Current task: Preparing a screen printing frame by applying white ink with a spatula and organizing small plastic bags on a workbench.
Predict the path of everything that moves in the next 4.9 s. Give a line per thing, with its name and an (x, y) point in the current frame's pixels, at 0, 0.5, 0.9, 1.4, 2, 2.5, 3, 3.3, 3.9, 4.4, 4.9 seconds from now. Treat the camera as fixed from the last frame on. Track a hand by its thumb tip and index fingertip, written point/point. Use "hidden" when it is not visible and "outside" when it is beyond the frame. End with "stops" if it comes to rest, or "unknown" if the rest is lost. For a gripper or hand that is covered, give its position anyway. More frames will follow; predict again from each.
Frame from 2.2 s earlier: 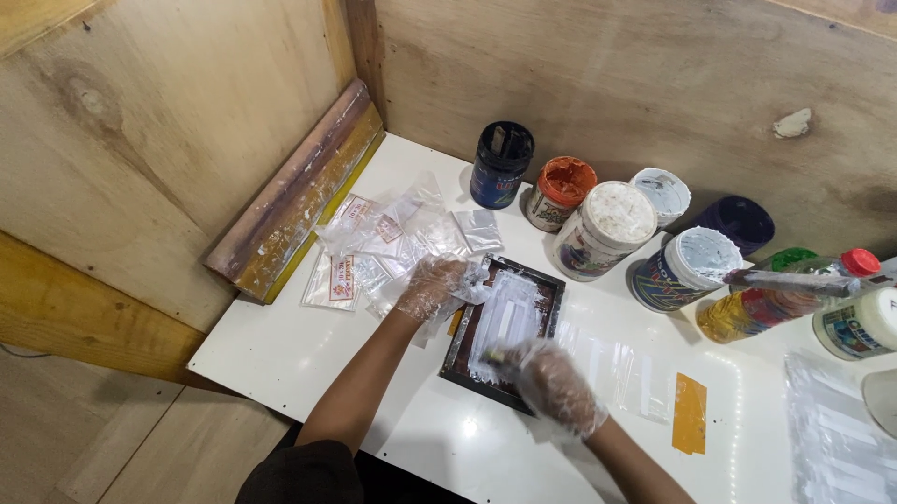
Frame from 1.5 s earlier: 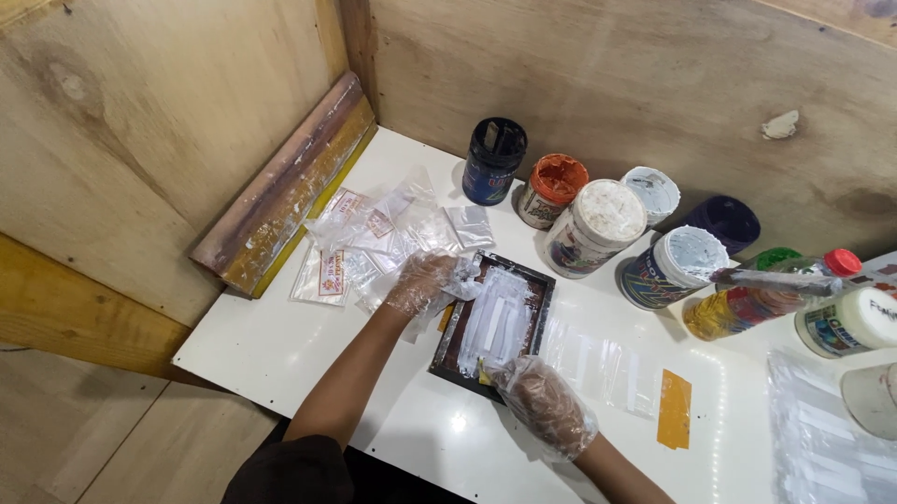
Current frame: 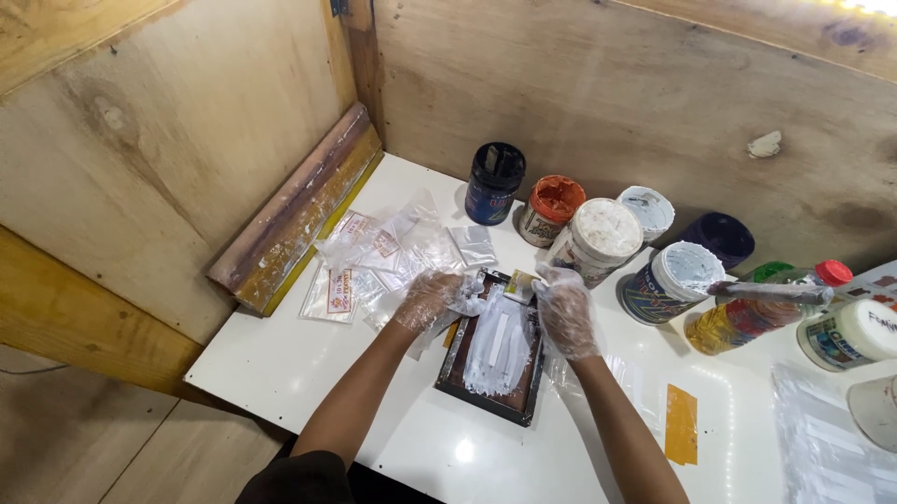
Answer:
small black screen printing frame: (496, 346) (494, 341) (487, 341) (463, 313) (426, 301) stops
small yellow squeegee: (521, 286) (521, 282) (521, 282) (494, 250) (452, 245) stops
clear plastic strip with white printed bars: (584, 372) (584, 372) (580, 372) (581, 366) (587, 365) (594, 366) (599, 374) (651, 366) outside outside outside
left hand: (454, 299)/(463, 285) (466, 291)/(464, 291) (461, 292)/(456, 297) (454, 278)/(446, 261) (386, 260)/(388, 251) (510, 302)/(491, 295) (495, 296)/(500, 308) (542, 296)/(539, 297) (799, 384)/(792, 390) (860, 384)/(864, 387) (824, 382)/(820, 377)
right hand: (531, 282)/(535, 269) (686, 356)/(674, 340) (663, 374)/(662, 352) (663, 376)/(658, 352) (678, 384)/(682, 360) (690, 381)/(690, 357) (697, 379)/(709, 357) (737, 410)/(753, 373) outside outside outside

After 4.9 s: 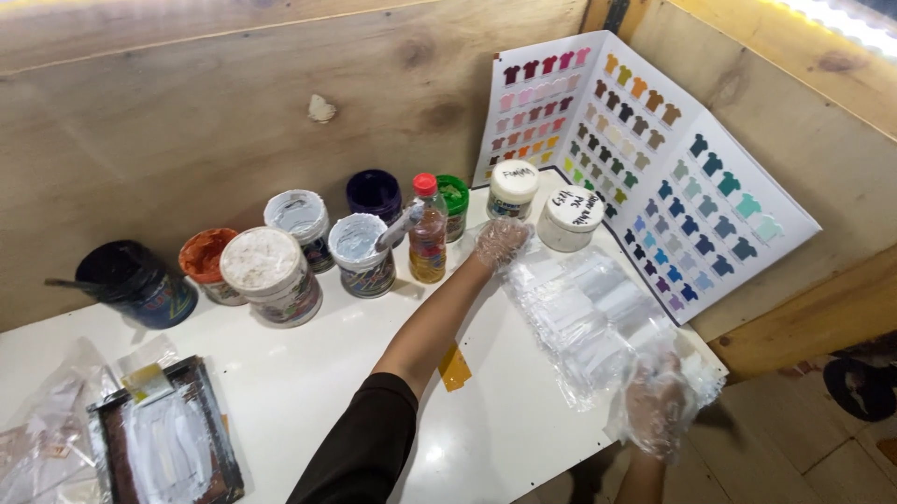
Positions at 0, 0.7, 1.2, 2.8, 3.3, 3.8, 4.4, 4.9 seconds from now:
small black screen printing frame: (167, 444) (167, 444) (191, 437) hidden (448, 354) stops
small yellow squeegee: (147, 382) (147, 382) hidden hidden (434, 295) stops
clear plastic strip with white printed bars: (558, 319) (309, 471) stops
clear unprinted plastic strip: (73, 399) (73, 399) (73, 399) (118, 394) (86, 411) (134, 376) (275, 349) (264, 364)
left hand: (526, 239)/(523, 236) (418, 297)/(406, 300) (102, 352)/(122, 361) (92, 364)/(91, 372) (31, 358)/(29, 375) (116, 336)/(114, 334) (211, 331)/(204, 323) (151, 355)/(146, 348)
right hand: (663, 421)/(665, 416) (397, 352)/(394, 336) (217, 420)/(227, 394) unknown

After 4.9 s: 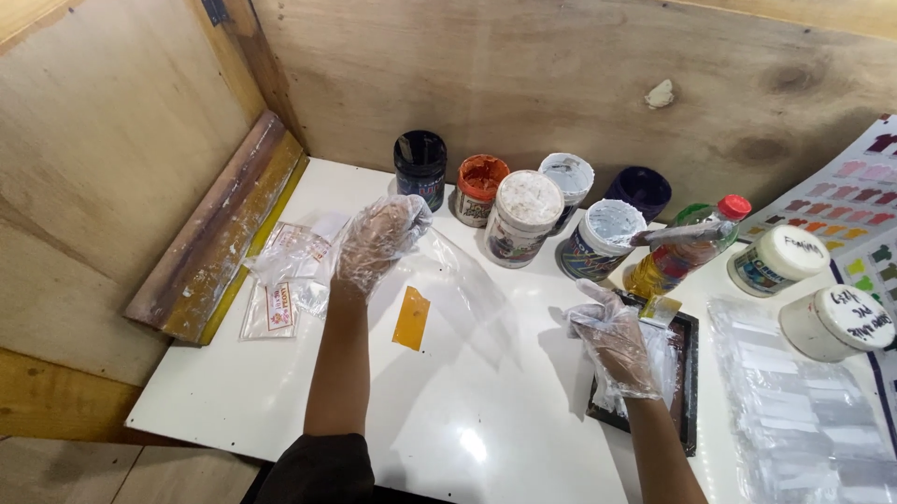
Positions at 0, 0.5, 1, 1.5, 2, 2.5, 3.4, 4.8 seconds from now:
clear unprinted plastic strip: (484, 280) (470, 296) (487, 312) (495, 315) (491, 311) (501, 324) (499, 338) (509, 334)
left hand: (434, 225)/(427, 218) (418, 257)/(423, 250) (416, 283)/(412, 269) (416, 269)/(411, 262) (402, 258)/(391, 240) (406, 271)/(397, 242) (419, 275)/(413, 259) (436, 283)/(428, 246)
right hand: (572, 319)/(580, 284) (482, 365)/(496, 319) (554, 364)/(557, 366) (590, 366)/(586, 350) (514, 334)/(504, 283) (473, 341)/(456, 314) (456, 364)/(437, 341) (470, 384)/(456, 365)

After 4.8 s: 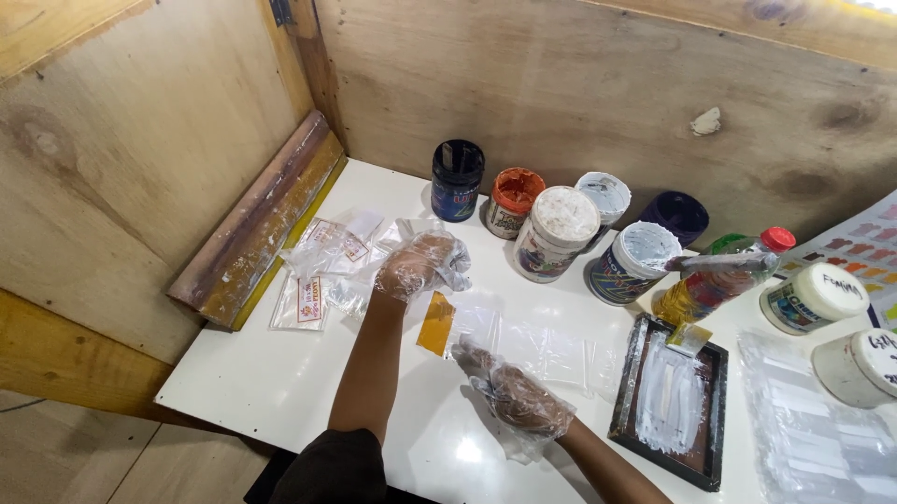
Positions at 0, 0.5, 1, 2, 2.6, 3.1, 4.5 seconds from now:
small black screen printing frame: (671, 399) (671, 399) (669, 395) (692, 404) (703, 397) stops
small yellow squeegee: (688, 339) (688, 339) (687, 337) (711, 341) (729, 332) (732, 335) (724, 334)
clear unprinted plastic strip: (533, 343) (530, 343) (529, 351) (515, 352) (516, 350) (519, 352) (524, 355)
left hand: (464, 285)/(457, 249) (477, 296)/(471, 275) (551, 349)/(547, 340) (596, 432)/(592, 376) (602, 451)/(609, 396) (609, 466)/(615, 407) (607, 497)/(634, 430)
right hand: (488, 389)/(475, 369) (504, 388)/(489, 347) (716, 380)/(733, 368) (747, 415)/(756, 417) (755, 406)/(760, 409) stops

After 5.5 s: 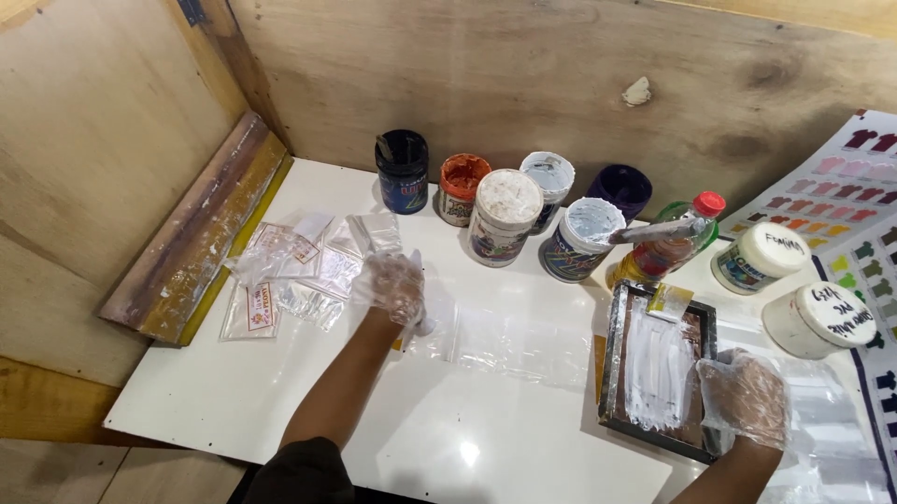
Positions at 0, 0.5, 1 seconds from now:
small black screen printing frame: (659, 370) (651, 368) (620, 363)
small yellow squeegee: (670, 302) (659, 301) (623, 296)
left hand: (426, 315)/(412, 261) (411, 276)/(402, 270) (429, 333)/(435, 263)
right hand: (704, 365)/(712, 375) (697, 364)/(701, 370) (660, 355)/(659, 366)

